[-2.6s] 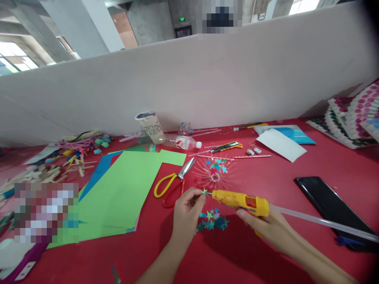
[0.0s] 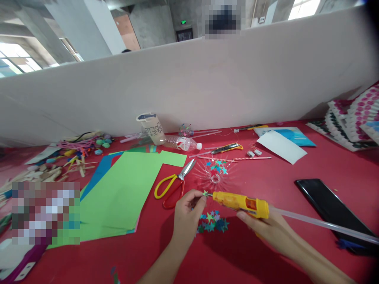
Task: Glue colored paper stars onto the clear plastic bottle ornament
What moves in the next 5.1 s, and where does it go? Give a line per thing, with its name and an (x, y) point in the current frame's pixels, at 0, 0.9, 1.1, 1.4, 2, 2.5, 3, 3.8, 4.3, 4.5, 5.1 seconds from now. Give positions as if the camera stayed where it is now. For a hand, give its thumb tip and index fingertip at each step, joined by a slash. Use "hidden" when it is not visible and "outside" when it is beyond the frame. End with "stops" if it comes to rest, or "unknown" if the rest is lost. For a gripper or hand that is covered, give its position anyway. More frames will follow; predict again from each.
yellow hot glue gun: (245, 204) (260, 203) (257, 204) (250, 195) (244, 191) stops
small light green paper star: (205, 193) (205, 190) (211, 193) (223, 196) (230, 196) (226, 173) (226, 176) (223, 177) stops
left hand: (206, 197)/(205, 202) (204, 192)/(206, 197) (210, 195)/(211, 201) (221, 198)/(222, 205) (228, 198)/(227, 203) (230, 200)/(219, 180) (228, 198)/(222, 180) (229, 199)/(221, 180) (230, 198)/(222, 179) (229, 198)/(223, 180) (229, 198)/(225, 181)
right hand: (236, 214)/(233, 215) (267, 218)/(266, 219) (264, 215)/(269, 220) (256, 202)/(265, 205) (239, 203)/(232, 202) (229, 172)/(230, 176) (228, 174)/(229, 178) (225, 176)/(227, 181) stops

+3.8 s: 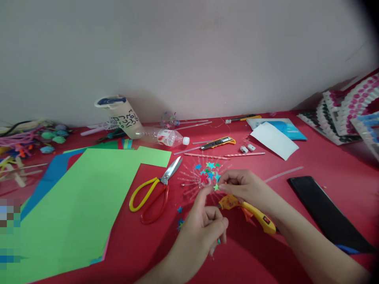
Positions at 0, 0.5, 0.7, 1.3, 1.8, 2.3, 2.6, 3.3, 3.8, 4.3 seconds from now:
left hand: (225, 219)/(214, 188) (226, 218)/(215, 187) (225, 218)/(216, 188) (225, 218)/(218, 191) (227, 220)/(222, 196) (223, 216)/(217, 193) (221, 214)/(213, 189) (225, 220)/(217, 194) (225, 218)/(216, 196) (225, 219)/(215, 191)
right hand: (219, 186)/(220, 191) (219, 187)/(220, 190) (219, 187)/(221, 191) (217, 187)/(221, 189) (217, 189)/(216, 194) (222, 193)/(212, 190) (219, 194)/(214, 193) (217, 189)/(217, 194) (214, 191)/(212, 192) (217, 190)/(211, 189)

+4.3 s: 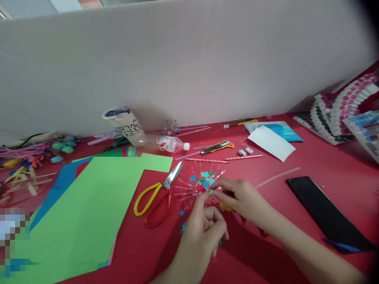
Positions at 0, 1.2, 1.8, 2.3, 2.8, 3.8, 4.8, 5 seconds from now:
left hand: (224, 219)/(215, 193) (200, 200)/(203, 187) (202, 200)/(204, 188) (201, 200)/(203, 187) (191, 196)/(198, 178) (200, 209)/(206, 212) (194, 207)/(198, 197) (198, 203)/(197, 199)
right hand: (216, 192)/(211, 191) (216, 200)/(212, 197) (215, 198)/(214, 199) (219, 200)/(217, 193) (232, 199)/(237, 201) (224, 204)/(221, 204) (223, 203)/(216, 198) (223, 204)/(215, 200)

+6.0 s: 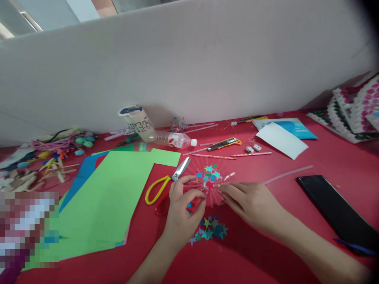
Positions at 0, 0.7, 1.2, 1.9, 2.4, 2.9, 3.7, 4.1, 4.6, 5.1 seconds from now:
small light green paper star: (220, 186) (220, 173) (220, 173) (220, 173) (220, 173) (220, 173) (218, 171) stops
left hand: (201, 199)/(205, 200) (194, 194)/(199, 195) (192, 190)/(191, 177) (196, 196)/(200, 191) (190, 185)/(195, 181) (203, 185)/(210, 176) (208, 204)/(209, 183) (217, 212)/(213, 184) (211, 205)/(213, 185) (217, 211)/(217, 190)
right hand: (226, 195)/(221, 194) (236, 181)/(232, 181) (236, 183)/(234, 178) (236, 168)/(225, 165) (228, 166)/(218, 161) (225, 190)/(219, 189) (221, 189)/(214, 183) (222, 188)/(214, 183) (226, 183)/(219, 177) (225, 186)/(219, 181)

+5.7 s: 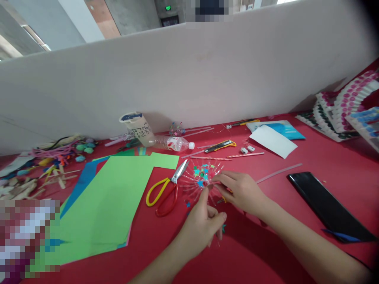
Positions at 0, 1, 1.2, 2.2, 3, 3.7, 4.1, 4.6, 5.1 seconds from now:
small light green paper star: (213, 166) (213, 166) (213, 166) (213, 166) (213, 166) (213, 166) (213, 166) (220, 169) (216, 165)
left hand: (224, 212)/(214, 188) (223, 208)/(215, 186) (222, 208)/(217, 187) (220, 207)/(217, 190) (216, 205)/(207, 187) stops
right hand: (218, 186)/(214, 184) (220, 189)/(213, 183) (220, 189)/(213, 184) (219, 189)/(214, 181) (225, 183)/(218, 180) (214, 191)/(209, 186) (215, 191)/(211, 188) (214, 189)/(211, 185) (214, 188)/(210, 183)

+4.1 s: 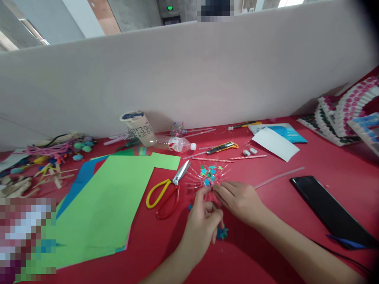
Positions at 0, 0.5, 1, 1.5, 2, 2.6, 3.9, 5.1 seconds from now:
left hand: (220, 208)/(214, 190) (221, 210)/(214, 190) (221, 210)/(214, 189) (212, 204)/(210, 194) (195, 187)/(199, 176) (188, 190)/(188, 195) (210, 225)/(210, 221) (206, 224)/(206, 221)
right hand: (219, 194)/(214, 191) (217, 192)/(214, 187) (217, 191)/(213, 186) (230, 177)/(226, 173) (232, 176)/(227, 172) (242, 171)/(236, 168) (220, 225)/(221, 228) (228, 218)/(226, 221)

